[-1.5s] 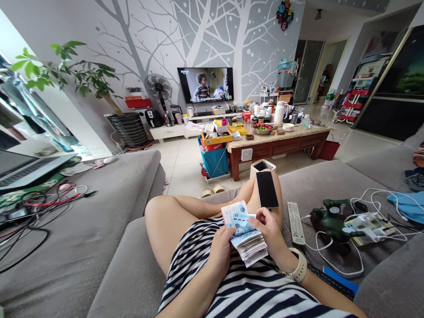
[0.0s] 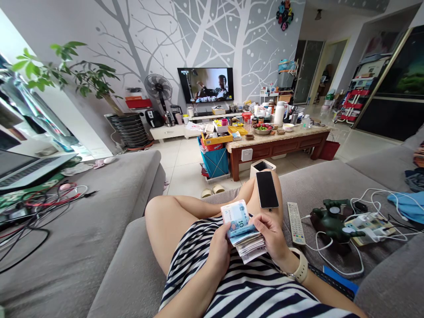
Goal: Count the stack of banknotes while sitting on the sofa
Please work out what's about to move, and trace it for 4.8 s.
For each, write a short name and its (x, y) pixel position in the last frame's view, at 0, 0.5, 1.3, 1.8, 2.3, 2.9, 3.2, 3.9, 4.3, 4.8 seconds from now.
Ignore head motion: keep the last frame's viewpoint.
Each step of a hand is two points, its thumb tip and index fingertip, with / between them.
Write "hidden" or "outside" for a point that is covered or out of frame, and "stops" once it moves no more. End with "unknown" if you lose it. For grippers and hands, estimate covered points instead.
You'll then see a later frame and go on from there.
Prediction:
left hand: (232, 223)/(238, 222) (232, 223)/(238, 222) (237, 227)/(237, 233) (232, 224)/(237, 224) (234, 224)/(239, 221) (233, 222)/(239, 219) (233, 222)/(239, 218) (238, 224)/(241, 221) stops

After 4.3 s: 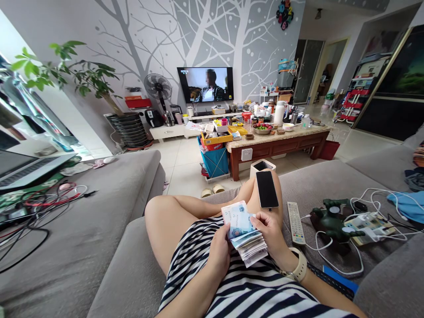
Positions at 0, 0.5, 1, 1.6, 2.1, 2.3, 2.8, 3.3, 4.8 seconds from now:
left hand: (233, 224)/(237, 222) (233, 225)/(238, 222) (234, 225)/(239, 221) (235, 224)/(239, 220) (234, 224)/(239, 224) (236, 227)/(239, 230) (236, 229)/(241, 232) (232, 229)/(238, 228) (234, 223)/(239, 223)
right hand: (251, 218)/(257, 228) (251, 219)/(252, 225) (253, 219)/(253, 227) (253, 218)/(254, 227) (251, 219)/(256, 226) (251, 220)/(255, 225) (252, 226)/(258, 231) (253, 228)/(254, 230) (249, 221)/(249, 225)

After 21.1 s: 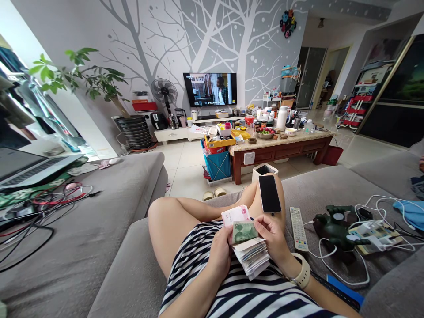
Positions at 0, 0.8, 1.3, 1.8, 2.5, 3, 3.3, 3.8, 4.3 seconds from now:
left hand: (235, 226)/(237, 231) (235, 225)/(239, 228) (238, 227)/(242, 226) (236, 227)/(240, 227) (235, 226)/(243, 223) (234, 227)/(243, 221) (234, 227)/(243, 222) (235, 226)/(245, 222) (238, 227)/(242, 228)

